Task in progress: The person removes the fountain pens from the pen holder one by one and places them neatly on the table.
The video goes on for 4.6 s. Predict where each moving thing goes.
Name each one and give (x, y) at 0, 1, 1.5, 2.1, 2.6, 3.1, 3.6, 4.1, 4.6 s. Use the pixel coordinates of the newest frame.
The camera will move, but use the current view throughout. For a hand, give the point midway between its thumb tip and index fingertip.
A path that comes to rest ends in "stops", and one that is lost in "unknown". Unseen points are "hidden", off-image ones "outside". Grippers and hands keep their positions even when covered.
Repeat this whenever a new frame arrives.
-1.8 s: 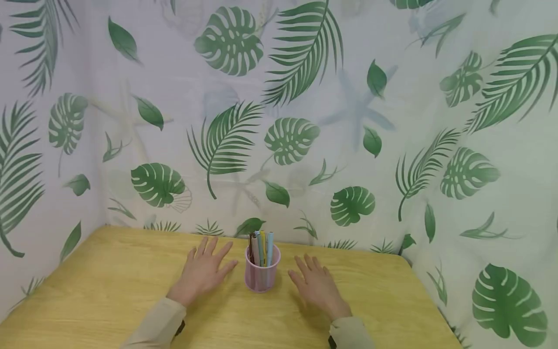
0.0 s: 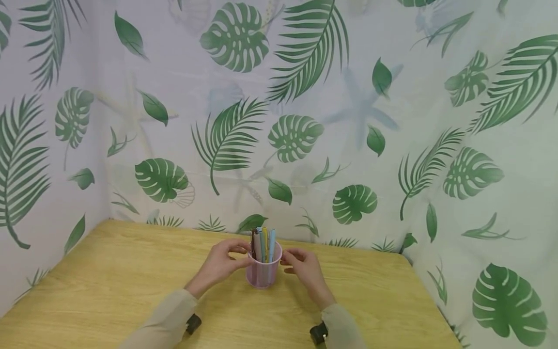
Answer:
right hand: (291, 245) (288, 232) (287, 234) (287, 233) (287, 231) stops

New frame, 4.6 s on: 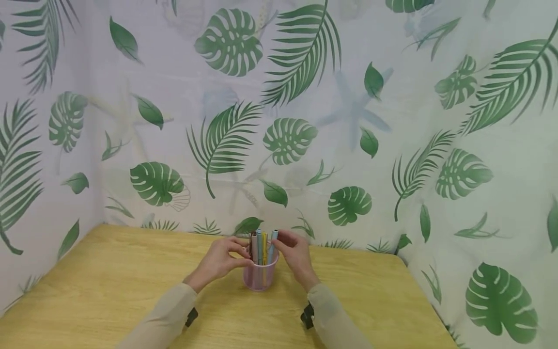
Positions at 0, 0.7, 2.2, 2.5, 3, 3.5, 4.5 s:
light blue fountain pen: (270, 255) (275, 248) (291, 242) (293, 245) (295, 254) (296, 258) (297, 272)
right hand: (283, 230) (288, 224) (307, 214) (307, 217) (307, 225) (307, 229) (304, 243)

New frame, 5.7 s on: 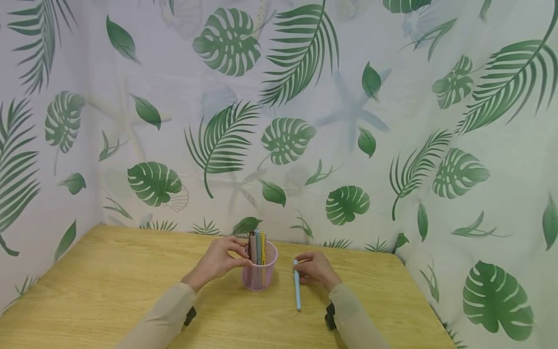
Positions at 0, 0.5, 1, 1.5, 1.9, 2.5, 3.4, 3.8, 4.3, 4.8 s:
right hand: (302, 257) (301, 258) (301, 258) (302, 259) (302, 259) (307, 254) (297, 242) (290, 240) (283, 235) (280, 234)

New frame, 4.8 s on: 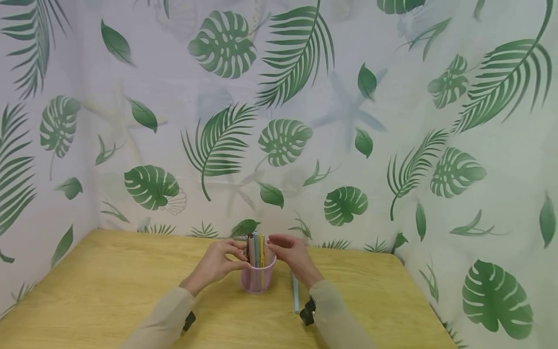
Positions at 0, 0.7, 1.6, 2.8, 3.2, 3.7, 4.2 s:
yellow fountain pen: (262, 259) (262, 259) (262, 259) (270, 248) (275, 242) (278, 240) (282, 239)
right hand: (279, 236) (275, 234) (272, 232) (283, 223) (289, 218) (296, 215) (301, 214)

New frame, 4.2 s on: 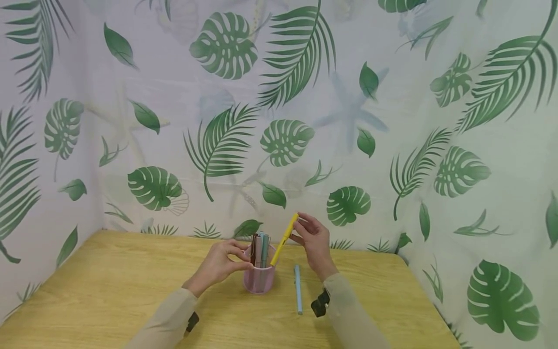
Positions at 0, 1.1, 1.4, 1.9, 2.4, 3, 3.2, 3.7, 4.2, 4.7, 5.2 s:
yellow fountain pen: (284, 239) (291, 249) (294, 254) (297, 263) (301, 272) (306, 283) (307, 285) (306, 287) (308, 289) stops
right hand: (304, 215) (304, 222) (305, 226) (307, 233) (309, 242) (311, 254) (311, 256) (312, 259) (312, 261) (317, 262) (317, 262)

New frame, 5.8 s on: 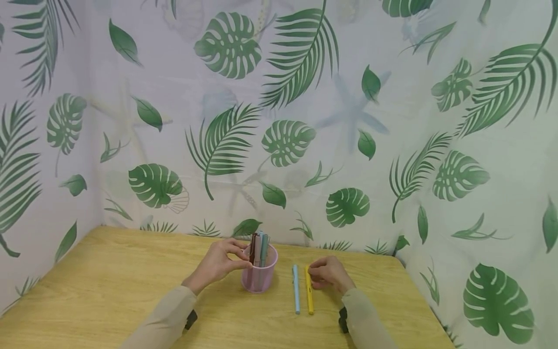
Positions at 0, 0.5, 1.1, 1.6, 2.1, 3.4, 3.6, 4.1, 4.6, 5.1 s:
right hand: (316, 262) (314, 253) (301, 249) (292, 248) (289, 244) (277, 232) (276, 232) (275, 233) (278, 231) (282, 228)

